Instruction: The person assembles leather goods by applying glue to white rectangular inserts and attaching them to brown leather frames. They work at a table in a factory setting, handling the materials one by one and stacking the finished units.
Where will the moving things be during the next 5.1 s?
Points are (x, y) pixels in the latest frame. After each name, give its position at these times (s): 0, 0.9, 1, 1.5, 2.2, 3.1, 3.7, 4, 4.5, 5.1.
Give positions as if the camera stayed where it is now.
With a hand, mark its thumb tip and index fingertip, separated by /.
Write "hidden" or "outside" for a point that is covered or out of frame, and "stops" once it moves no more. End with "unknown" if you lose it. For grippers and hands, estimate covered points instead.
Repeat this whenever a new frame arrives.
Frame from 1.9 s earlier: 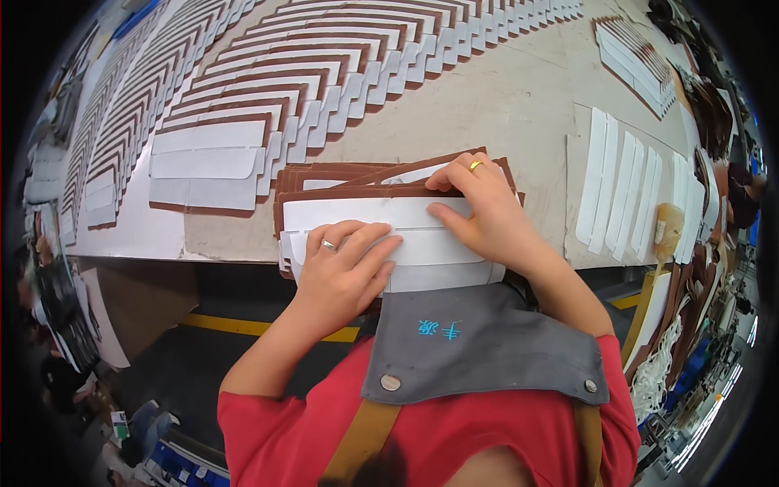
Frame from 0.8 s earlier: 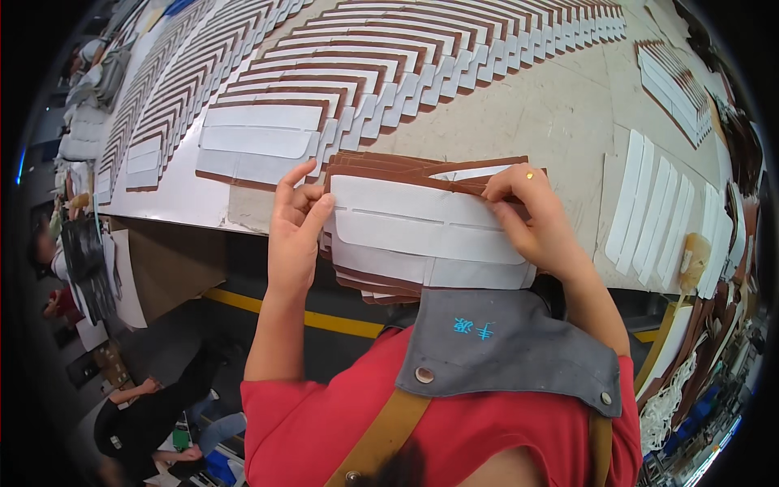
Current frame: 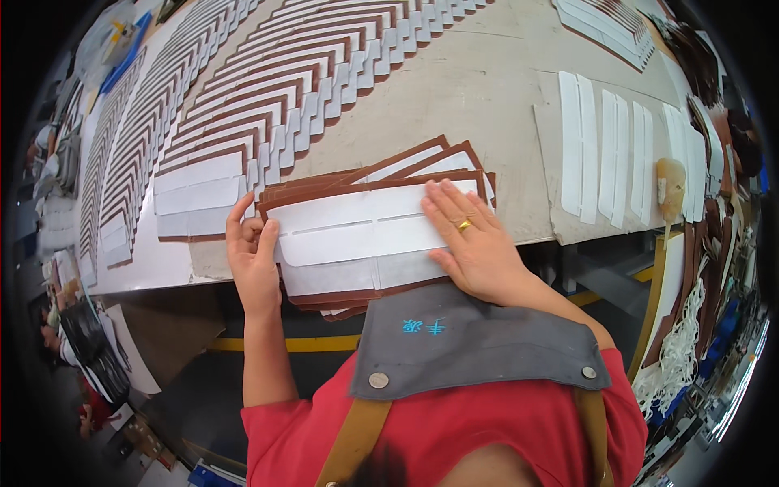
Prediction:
brown leather panel with white lining and insert: (377, 239) (456, 141) (537, 74) (577, 37) (576, 34) (575, 35) (579, 35) (577, 37) (587, 39) (592, 31)
left hand: (272, 222)/(254, 195) (316, 99)/(294, 63) (430, 13)/outside outside outside (536, 13)/(540, 2) (538, 16)/(539, 3) (537, 13)/(538, 3) outside (550, 219)/(552, 209)
right hand: (434, 250)/(429, 200) (568, 130)/(566, 128) (627, 82)/(616, 72) (620, 43)/(625, 44) (614, 36)/(614, 33) (613, 39)/(612, 40) (616, 36)/(612, 29) (623, 46)/(627, 46) (633, 46)/(638, 47) (641, 120)/(638, 115)

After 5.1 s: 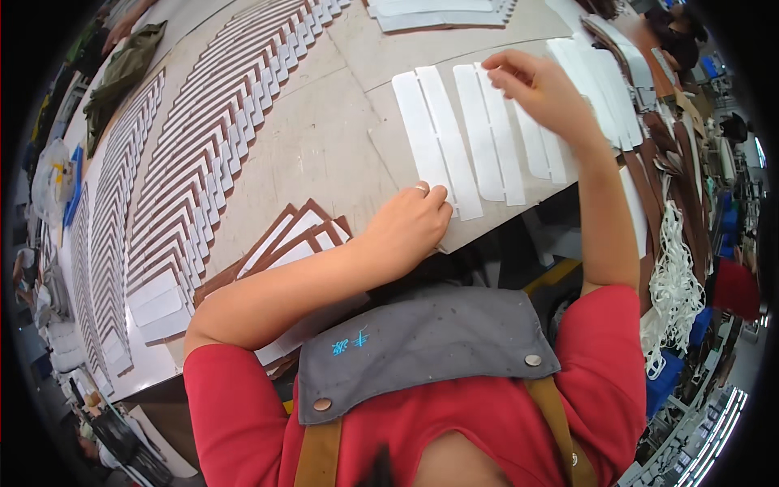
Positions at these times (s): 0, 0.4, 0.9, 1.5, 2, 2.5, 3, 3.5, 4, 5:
brown leather panel with white lining: (310, 323) (310, 323) (310, 323) (310, 323) (310, 323) (310, 323) (310, 323) (310, 323) (310, 323) (302, 308)
white slotted insert strip: (436, 140) (432, 133) (308, 139) (245, 250) (276, 305) (280, 304) (285, 301) (282, 303) (273, 306) (274, 304)
left hand: (435, 228)/(433, 218) (423, 203)/(425, 195) (211, 218)/(203, 218) (209, 331)/(192, 341) (242, 355)/(232, 342) (242, 350)/(232, 331) (244, 350)/(233, 329) (241, 351)/(230, 328) (236, 351)/(230, 332) (244, 310)/(231, 288)
right hand: (490, 76)/(488, 72) (518, 118)/(512, 105) (407, 105)/(415, 83) (328, 196)/(337, 153) (350, 279)/(336, 261) (351, 275)/(334, 261) (355, 273)/(338, 261) (353, 276)/(334, 259) (351, 241)/(330, 222) (273, 269)/(264, 267)

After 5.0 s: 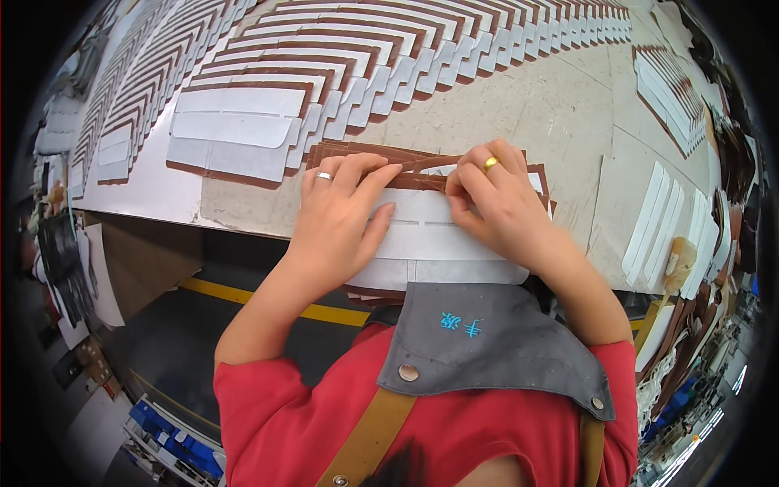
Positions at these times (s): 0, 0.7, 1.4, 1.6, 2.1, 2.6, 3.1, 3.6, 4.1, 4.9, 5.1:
brown leather panel with white lining: (416, 239) (456, 213) (466, 201) (545, 145) (645, 104) (641, 105) (645, 103) (645, 99) (648, 102) (658, 106) (658, 106)
white slotted insert strip: (421, 224) (462, 197) (485, 195) (558, 143) (648, 98) (644, 97) (646, 92) (646, 88) (650, 94) (661, 99) (661, 99)
left hand: (382, 207)/(393, 173) (367, 162)/(354, 119) (332, 153)/(310, 107) (431, 59)/(430, 15) (624, 52)/(622, 30) (617, 54)/(616, 28) (634, 86)/(638, 78) (637, 100)/(641, 91) (636, 99)/(640, 89) (640, 191)/(645, 184) (605, 259)/(610, 253)
right hand: (459, 192)/(460, 185) (519, 186)/(522, 178) (555, 222)/(566, 187) (617, 182)/(615, 180) (678, 125)/(680, 126) (675, 127)/(678, 124) (662, 86)/(662, 80) (639, 67)/(636, 59) (639, 69)/(637, 59) (697, 157)/(697, 150) (698, 222)/(699, 214)

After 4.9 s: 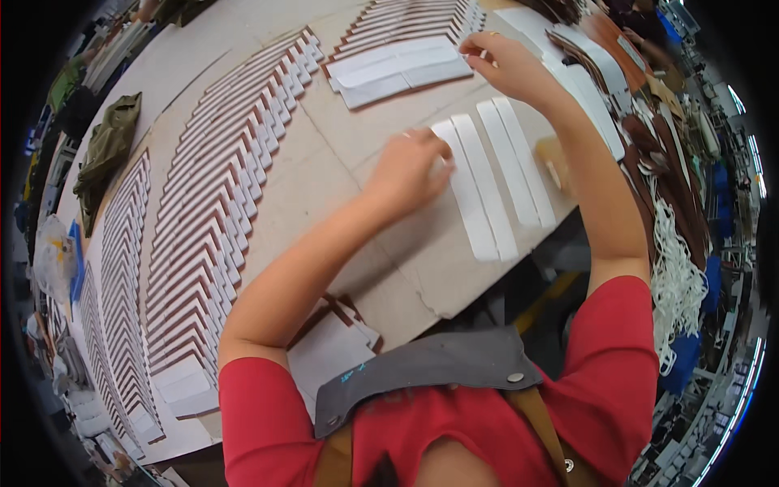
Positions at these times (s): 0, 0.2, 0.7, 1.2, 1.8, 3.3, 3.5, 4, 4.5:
white slotted insert strip: (476, 187) (476, 187) (453, 156) (284, 245) (313, 368) (306, 369) stops
left hand: (446, 171)/(445, 159) (476, 257)/(476, 247) (427, 200)/(426, 185) (233, 346)/(226, 327) (287, 421)/(275, 418) (274, 420)/(265, 397) (273, 420)/(265, 397) (306, 394)/(299, 380) (320, 391)/(320, 374)
right hand: (470, 60)/(466, 52) (520, 125)/(516, 112) (539, 170)/(542, 149) (396, 207)/(405, 173) (379, 336)/(368, 307) (372, 340)/(347, 326) (371, 340)/(346, 321) (322, 344)/(308, 335) (302, 344)/(294, 340)

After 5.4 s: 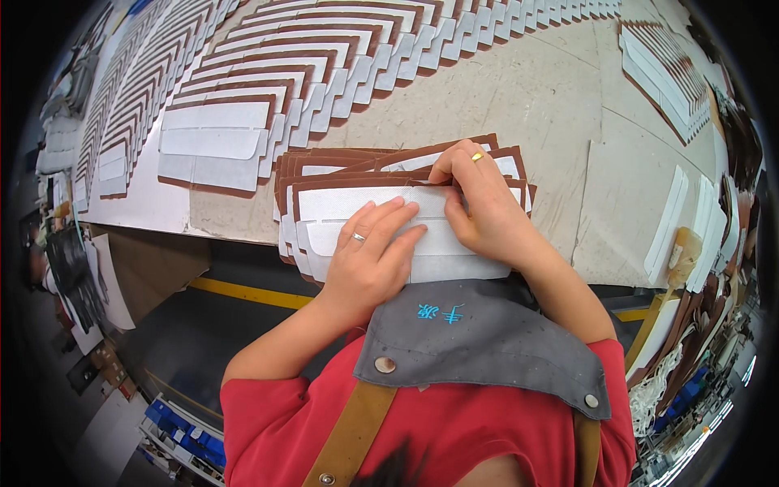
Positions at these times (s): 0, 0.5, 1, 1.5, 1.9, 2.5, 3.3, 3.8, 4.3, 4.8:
brown leather panel with white lining: (414, 231) (413, 232) (413, 232) (413, 232) (414, 227) (412, 224) (543, 140) (636, 86) (635, 84) (641, 87)
white slotted insert strip: (420, 218) (425, 219) (379, 223) (372, 226) (402, 224) (411, 218) (593, 152) (670, 93) (663, 85) (667, 87)
left hand: (400, 246)/(419, 228) (393, 250)/(415, 231) (347, 246)/(354, 219) (352, 245)/(354, 215) (329, 230)/(327, 204) (306, 206)/(277, 168) (449, 69)/(439, 22) (598, 29)/outside (596, 27)/(592, 0) (602, 36)/(608, 19)
right hand: (457, 195)/(442, 181) (457, 247)/(446, 199) (416, 213)/(383, 179) (388, 188)/(362, 173) (470, 188)/(461, 160) (447, 189)/(436, 167) (624, 185)/(617, 173) (677, 112)/(682, 112) (668, 107)/(677, 110) (676, 110)/(684, 113)

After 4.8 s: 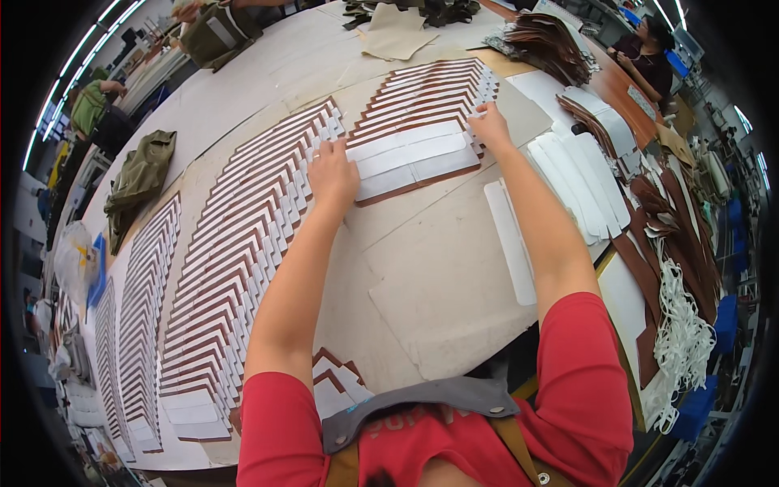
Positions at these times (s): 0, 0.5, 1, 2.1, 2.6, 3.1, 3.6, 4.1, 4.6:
white slotted insert strip: (509, 243) (509, 243) (509, 243) (509, 243) (509, 243) (520, 242) (482, 207) (350, 298) (258, 369)
left hand: (351, 163)/(343, 143) (373, 171)/(368, 154) (376, 173)/(370, 157) (512, 299)/(508, 299) (515, 295)/(512, 292) (518, 291)/(516, 290) (443, 238)/(439, 226) (284, 369)/(278, 359) (221, 413)/(215, 412)
right hand: (467, 121)/(477, 111) (467, 121)/(474, 112) (468, 120)/(466, 115) (589, 205)/(580, 196) (594, 237)/(587, 226) (602, 252)/(594, 241) (554, 257)/(551, 237) (434, 252)/(440, 226) (374, 311)/(377, 305)

